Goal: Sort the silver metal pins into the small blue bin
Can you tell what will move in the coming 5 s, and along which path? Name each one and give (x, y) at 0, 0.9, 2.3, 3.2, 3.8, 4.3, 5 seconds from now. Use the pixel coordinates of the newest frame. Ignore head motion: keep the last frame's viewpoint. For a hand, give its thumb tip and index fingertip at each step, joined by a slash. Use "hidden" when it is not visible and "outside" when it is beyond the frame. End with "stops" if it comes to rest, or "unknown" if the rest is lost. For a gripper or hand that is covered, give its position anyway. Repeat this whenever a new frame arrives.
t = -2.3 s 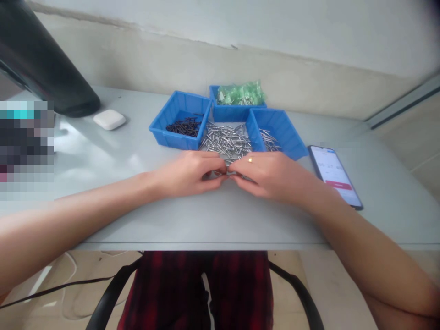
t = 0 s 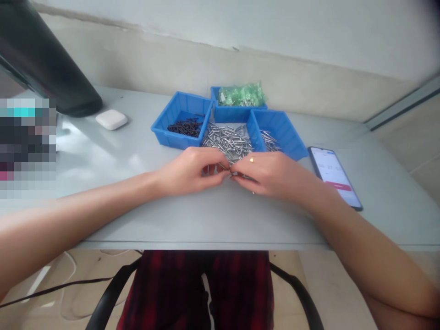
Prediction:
left hand: (225, 175)/(227, 175) (222, 178)/(226, 178) (222, 178)/(224, 179) (222, 179)/(225, 179) (223, 178)/(225, 179) (222, 179)/(223, 180) (220, 181)/(221, 181)

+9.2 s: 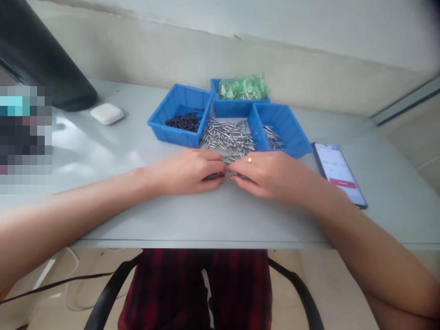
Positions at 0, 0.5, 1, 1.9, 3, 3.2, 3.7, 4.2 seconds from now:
left hand: (220, 179)/(220, 180) (220, 178)/(220, 179) (225, 172)/(226, 173) (223, 174)/(226, 175) (220, 178)/(221, 179) stops

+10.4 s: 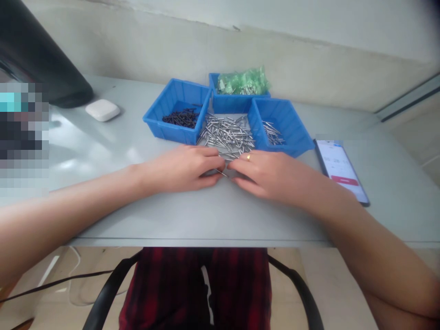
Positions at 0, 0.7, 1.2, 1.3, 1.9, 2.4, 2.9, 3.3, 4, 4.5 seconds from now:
silver metal pin: (223, 172) (223, 172) (224, 163) (223, 163) (232, 159) (231, 155) (229, 156) (231, 154) (223, 156) hidden
left hand: (216, 177)/(220, 173) (216, 176)/(219, 174) (217, 171)/(216, 170) (218, 169)/(217, 169) (225, 161)/(229, 160) (228, 159)/(227, 160) (228, 157)/(227, 156) (230, 160)/(230, 160) (224, 165)/(220, 170) (220, 174)/(227, 168)
right hand: (236, 177)/(241, 178) (238, 180)/(239, 178) (235, 175)/(235, 172) (234, 174)/(232, 168) (233, 163)/(238, 169) (236, 161)/(235, 162) (232, 167)/(234, 169) (232, 165)/(239, 171) (238, 160)/(236, 161) (250, 141)/(248, 146)

